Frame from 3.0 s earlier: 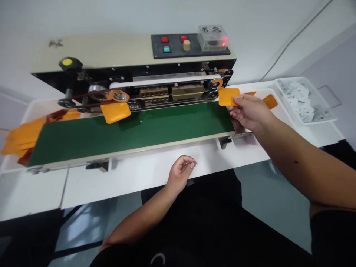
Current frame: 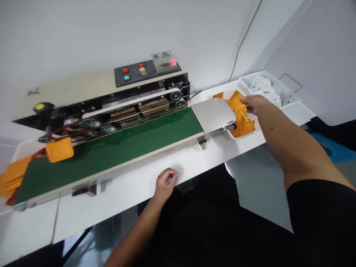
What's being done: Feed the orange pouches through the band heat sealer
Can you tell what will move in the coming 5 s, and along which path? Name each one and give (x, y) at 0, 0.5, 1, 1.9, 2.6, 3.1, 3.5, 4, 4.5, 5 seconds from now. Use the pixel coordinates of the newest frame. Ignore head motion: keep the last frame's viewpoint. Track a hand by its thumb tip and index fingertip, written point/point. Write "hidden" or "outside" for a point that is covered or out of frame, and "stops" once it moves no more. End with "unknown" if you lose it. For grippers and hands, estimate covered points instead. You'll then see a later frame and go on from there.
orange pouch: hidden hidden hidden (208, 141) (196, 107) (190, 103) (179, 106) (157, 116) stops
small bunch of orange pouches: (239, 102) (251, 91) (195, 157) (179, 165) (173, 170) (172, 169) (172, 170) (176, 167) (181, 160) (169, 164)
left hand: (176, 174)/(176, 177) (180, 172)/(179, 175) (195, 164)/(192, 154) (176, 167)/(172, 165) (170, 171)/(168, 170) (169, 171)/(167, 171) (168, 172)/(167, 172) (173, 169)/(173, 164) (172, 161)/(171, 157) (164, 165)/(163, 162)
right hand: (238, 101)/(239, 100) (257, 91)/(260, 90) (196, 151)/(195, 148) (203, 149)/(213, 141) (196, 108)/(200, 105) (192, 105)/(195, 102) (186, 100)/(193, 102) (179, 169)/(179, 167) (182, 161)/(188, 158) (207, 114)/(209, 114)

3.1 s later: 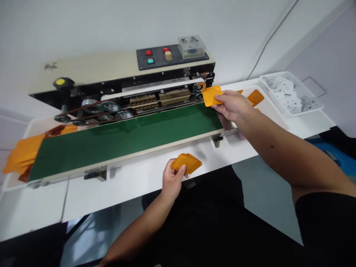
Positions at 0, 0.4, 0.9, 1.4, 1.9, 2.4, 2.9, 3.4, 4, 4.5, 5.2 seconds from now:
orange pouch: (212, 96) (201, 98) (179, 105) (179, 105) (179, 105) (179, 105) (179, 105) (179, 105) (179, 105) hidden hidden
orange pouch: hidden hidden hidden hidden (231, 110) (210, 98) (62, 142) stops
orange pouch: hidden hidden hidden hidden hidden hidden hidden hidden (227, 116) (212, 97) (186, 103)
small bunch of orange pouches: (186, 163) (186, 164) (193, 160) (200, 153) (187, 156) (186, 158) (187, 160) (195, 149) (190, 159) (188, 159) (187, 157)
left hand: (184, 165)/(180, 164) (184, 166)/(180, 165) (191, 163)/(187, 158) (192, 154)/(187, 150) (183, 158)/(179, 155) (181, 158)/(177, 156) (181, 159)/(177, 157) (189, 155)/(187, 152) (187, 163)/(186, 161) (183, 160)/(184, 160) (182, 157)/(181, 155)
right hand: (213, 98)/(217, 96) (210, 91)/(217, 95) (197, 163)/(196, 162) (204, 156)/(207, 153) (230, 109)/(233, 109) (215, 99)/(216, 98) (215, 110)/(220, 113) (201, 156)/(202, 156) (227, 113)/(228, 115) (214, 100)/(217, 97) (212, 139)/(215, 136)

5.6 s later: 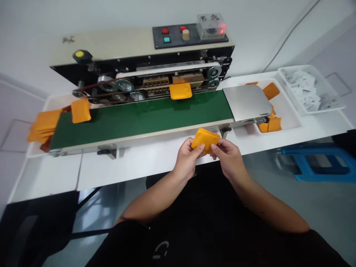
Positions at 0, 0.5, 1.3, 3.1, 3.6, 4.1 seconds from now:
small bunch of orange pouches: (205, 141) (245, 100) (213, 74) (95, 101) stops
left hand: (206, 144)/(198, 147) (201, 148)/(199, 148) (193, 146)/(194, 147) (201, 155)/(199, 159) (197, 157)/(196, 161) (197, 156)/(197, 160)
right hand: (210, 145)/(211, 144) (236, 110)/(239, 108) (225, 85)/(228, 84) (270, 113)/(270, 109) unknown

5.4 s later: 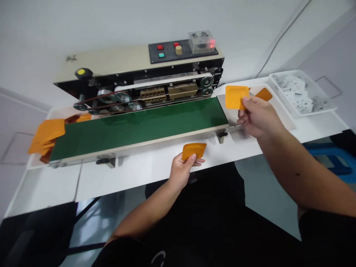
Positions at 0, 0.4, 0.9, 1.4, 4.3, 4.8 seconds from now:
orange pouch: (237, 97) (221, 92) (208, 94) (186, 99) hidden hidden
orange pouch: (194, 151) (185, 152) (181, 152) (179, 144) (87, 124) (87, 124)
left hand: (196, 154)/(196, 155) (191, 157)/(193, 160) (189, 158)/(192, 161) (186, 149)/(192, 152) (195, 158)/(196, 160) (194, 159)/(194, 160)
right hand: (239, 97)/(243, 105) (225, 96)/(229, 96) (216, 93)/(218, 95) (198, 159)/(198, 154) unknown

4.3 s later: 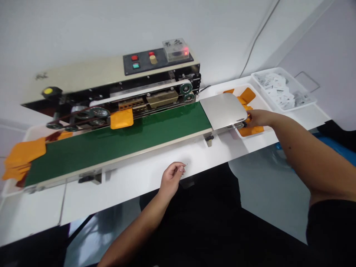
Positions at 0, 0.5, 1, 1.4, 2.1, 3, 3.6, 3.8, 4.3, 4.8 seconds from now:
stack of orange pouches: hidden hidden (261, 112) (222, 145) (188, 157) (183, 171) (190, 226) (191, 227) (188, 225) (188, 220)
orange pouch: hidden hidden hidden hidden hidden (197, 160) (206, 160) (211, 141) (206, 107) (200, 98)
left hand: (182, 166)/(184, 167) (181, 167)/(183, 167) (179, 168)/(180, 169) (192, 164)/(191, 152) (178, 151)/(182, 150) (175, 164)/(180, 159) (186, 222)/(197, 199) (187, 230)/(197, 197) (187, 223)/(196, 203) (186, 219)/(194, 195)

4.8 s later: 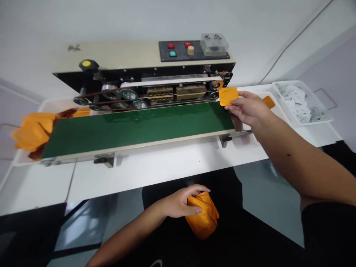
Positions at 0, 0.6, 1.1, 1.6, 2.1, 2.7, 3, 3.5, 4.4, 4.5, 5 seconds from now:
stack of orange pouches: (202, 215) (199, 213) (195, 171) (200, 163) (199, 161) (195, 164) (194, 162) (193, 163) (198, 156) (198, 155) (199, 159)
orange pouch: (229, 96) (51, 134) stops
orange pouch: hidden hidden hidden hidden (209, 156) (230, 97) (221, 96) (164, 115) stops
left hand: (201, 214)/(208, 191) (198, 214)/(203, 192) (194, 170)/(184, 161) (203, 165)/(191, 152) (202, 162)/(189, 151) (196, 164)/(186, 154) (195, 163)/(185, 153) (193, 162)/(185, 154) (201, 156)/(189, 150) stops
right hand: (230, 103)/(234, 93) (230, 108)/(236, 102) (224, 162)/(224, 151) (209, 162)/(209, 153) (214, 153)/(215, 151) (234, 100)/(238, 97) (228, 99)/(231, 97) (231, 110)/(234, 107) (206, 162)/(212, 160) (205, 160)/(212, 159) (220, 145)/(220, 147)

